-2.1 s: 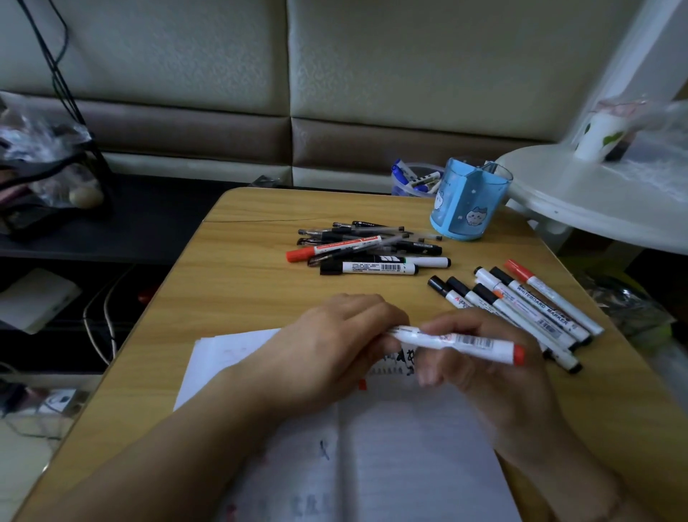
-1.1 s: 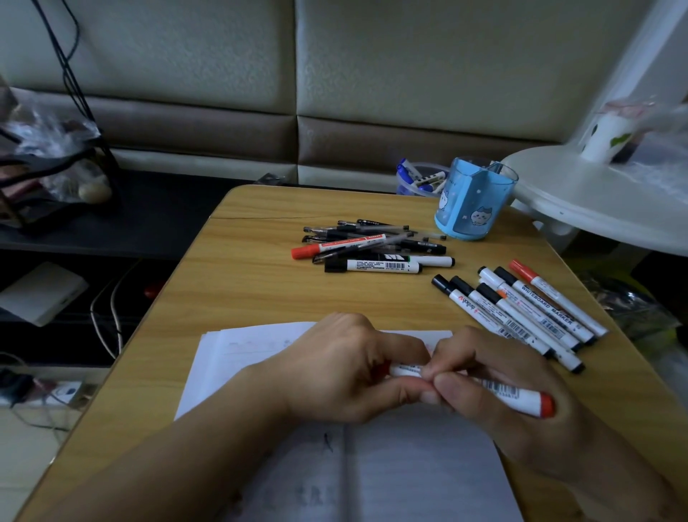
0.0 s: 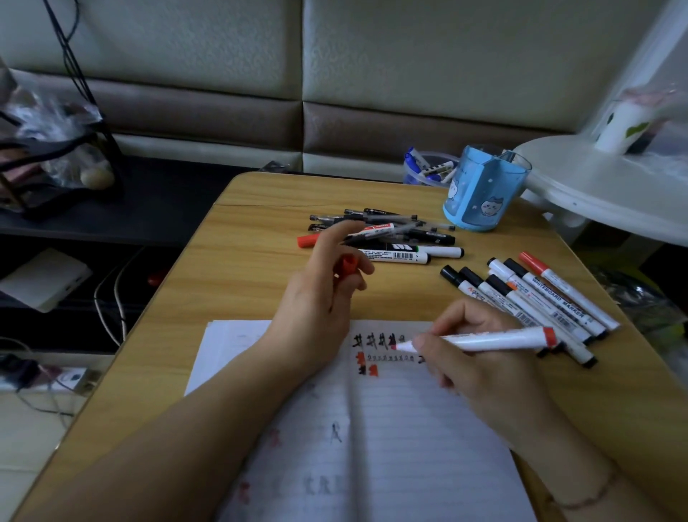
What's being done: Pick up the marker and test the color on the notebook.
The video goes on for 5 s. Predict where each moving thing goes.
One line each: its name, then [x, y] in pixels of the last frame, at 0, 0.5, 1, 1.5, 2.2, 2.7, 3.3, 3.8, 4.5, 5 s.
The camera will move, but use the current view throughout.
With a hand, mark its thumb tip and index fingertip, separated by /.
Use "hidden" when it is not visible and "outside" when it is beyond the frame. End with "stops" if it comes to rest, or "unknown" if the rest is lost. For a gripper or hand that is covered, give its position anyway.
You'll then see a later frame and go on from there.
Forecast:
white marker with red cap and red end: [476, 341] [455, 350] [457, 349] [482, 325] [461, 317] [465, 324] [460, 304] [532, 296] hidden hidden
white marker with black cap: [387, 256] [387, 256] [387, 256] [387, 256] [387, 256] [387, 256] [387, 256] [387, 256] [387, 256] [372, 262]
left hand: [351, 277]/[362, 227] [376, 287]/[382, 240] [383, 296]/[369, 272] [379, 296]/[377, 278] [387, 297]/[398, 292] [392, 298]/[403, 297] [392, 296]/[390, 249] [369, 286]/[377, 270] [357, 275]/[364, 259] [354, 279]/[344, 218]
right hand: [403, 338]/[430, 349] [393, 346]/[420, 365] [395, 346]/[423, 364] [424, 320]/[429, 313] [450, 310]/[429, 304] [433, 316]/[423, 308] [464, 318]/[461, 297] [531, 301]/[538, 298] [426, 272]/[424, 247] [398, 265]/[394, 246]

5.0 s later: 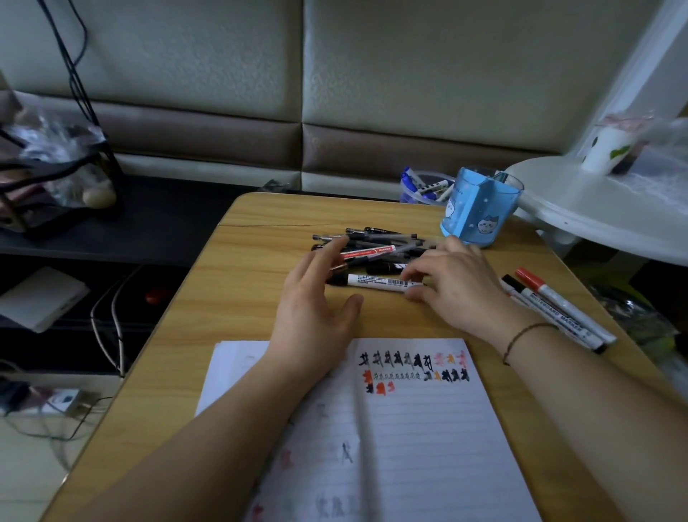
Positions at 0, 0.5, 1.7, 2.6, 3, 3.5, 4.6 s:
white marker with black cap: [376, 282] [465, 327] [480, 364] [501, 348] [482, 343] [482, 351] [561, 305]
left hand: [359, 298]/[348, 239] [421, 320]/[414, 310] [383, 316]/[392, 272] [387, 320]/[390, 299] [393, 321]/[402, 304] [393, 324]/[408, 319] [392, 304]/[394, 279]
right hand: [400, 284]/[395, 264] [470, 300]/[432, 308] [411, 357]/[442, 382] [451, 328]/[448, 337] [453, 331]/[434, 327] [442, 336]/[428, 334] [550, 308]/[561, 314]

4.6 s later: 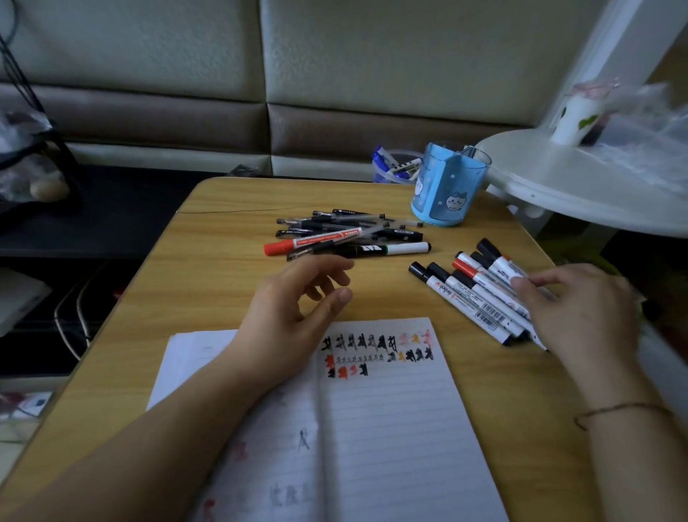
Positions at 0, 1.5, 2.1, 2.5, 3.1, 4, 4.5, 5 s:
black-and-white barrel marker: [383, 250] [383, 250] [370, 265] [345, 264] [336, 305] [417, 338] [420, 342] [425, 343]
left hand: [348, 285]/[353, 260] [339, 283]/[349, 265] [331, 285]/[335, 268] [334, 289]/[331, 261] [375, 301]/[362, 287] [312, 291]/[340, 239] [349, 309]/[345, 246] [356, 315]/[346, 279]
right hand: [515, 281]/[526, 287] [517, 274]/[523, 269] [391, 262]/[383, 248] [369, 263]/[359, 252] [388, 284]/[383, 284] [382, 337]/[400, 340] [386, 336]/[415, 358] [387, 333]/[418, 357]

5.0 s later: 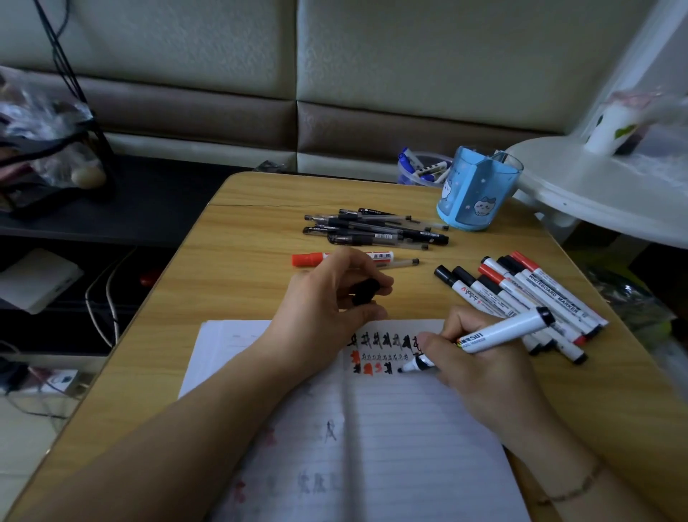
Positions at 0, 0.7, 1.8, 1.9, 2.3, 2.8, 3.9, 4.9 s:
black-and-white barrel marker: [478, 341] [489, 326] [481, 324] [487, 314] [606, 336] outside hidden hidden
left hand: [384, 313]/[377, 277] [386, 309]/[394, 286] [401, 301]/[406, 295] [402, 300]/[404, 290] [405, 306]/[368, 309] outside [492, 325]/[477, 299] [333, 268]/[331, 245]
right hand: [415, 333]/[446, 359] [468, 320]/[445, 314] [450, 315]/[432, 312] [472, 309]/[462, 296] [572, 304]/[583, 305] outside outside [372, 256]/[377, 242]

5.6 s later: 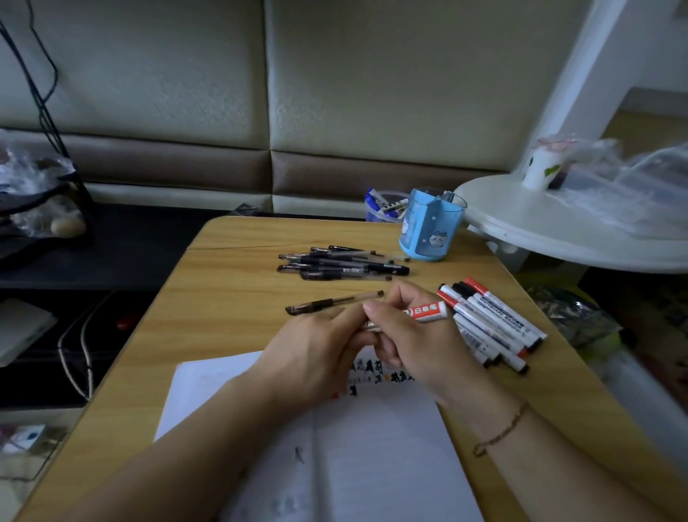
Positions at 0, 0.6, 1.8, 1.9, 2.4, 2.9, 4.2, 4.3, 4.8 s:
red-labelled whiteboard marker: [398, 319] [446, 337] [423, 367] [422, 369] [439, 353] [423, 338] [424, 349] [417, 340] [428, 327]
left hand: [374, 326]/[373, 322] [330, 312]/[348, 283] [352, 310]/[353, 302] [346, 305]/[353, 299] [349, 325]/[350, 306] [359, 328]/[370, 309] [370, 328]/[381, 325] [367, 323]/[376, 316] [325, 305]/[319, 284]
right hand: [364, 301]/[385, 323] [415, 324]/[396, 332] [374, 359]/[398, 382] [374, 360]/[402, 386] [414, 339]/[411, 344] [427, 337]/[418, 337] [393, 347]/[385, 333] [414, 347]/[400, 330] [443, 337]/[459, 337]

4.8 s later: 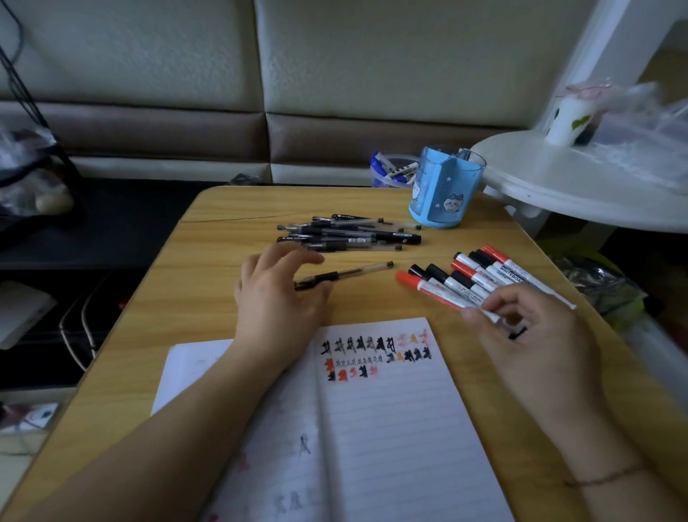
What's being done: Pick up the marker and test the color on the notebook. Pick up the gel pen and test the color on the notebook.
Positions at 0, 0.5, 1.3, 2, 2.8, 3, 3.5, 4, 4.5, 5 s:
red-labelled whiteboard marker: [450, 299] [435, 296] [412, 302] stops
all-black marker: [371, 235] [371, 235] [373, 236] [404, 287] [479, 306] [472, 336] [449, 340] [449, 343] [475, 332] [438, 321]
left hand: [330, 279]/[323, 256] [335, 284]/[323, 267] [333, 284]/[323, 266] [384, 295]/[371, 270] [342, 286]/[355, 261] [334, 284]/[344, 243] [358, 304]/[353, 269] [355, 300]/[360, 273] [358, 303]/[368, 278] [366, 310]/[376, 285]
right hand: [464, 310]/[482, 309] [452, 319]/[465, 315] [412, 241]/[413, 231] [443, 279]/[435, 273] [470, 298]/[424, 294] [399, 335]/[422, 352] [387, 342]/[413, 360] [389, 339]/[416, 361] [410, 319]/[418, 325] [423, 319]/[414, 314]

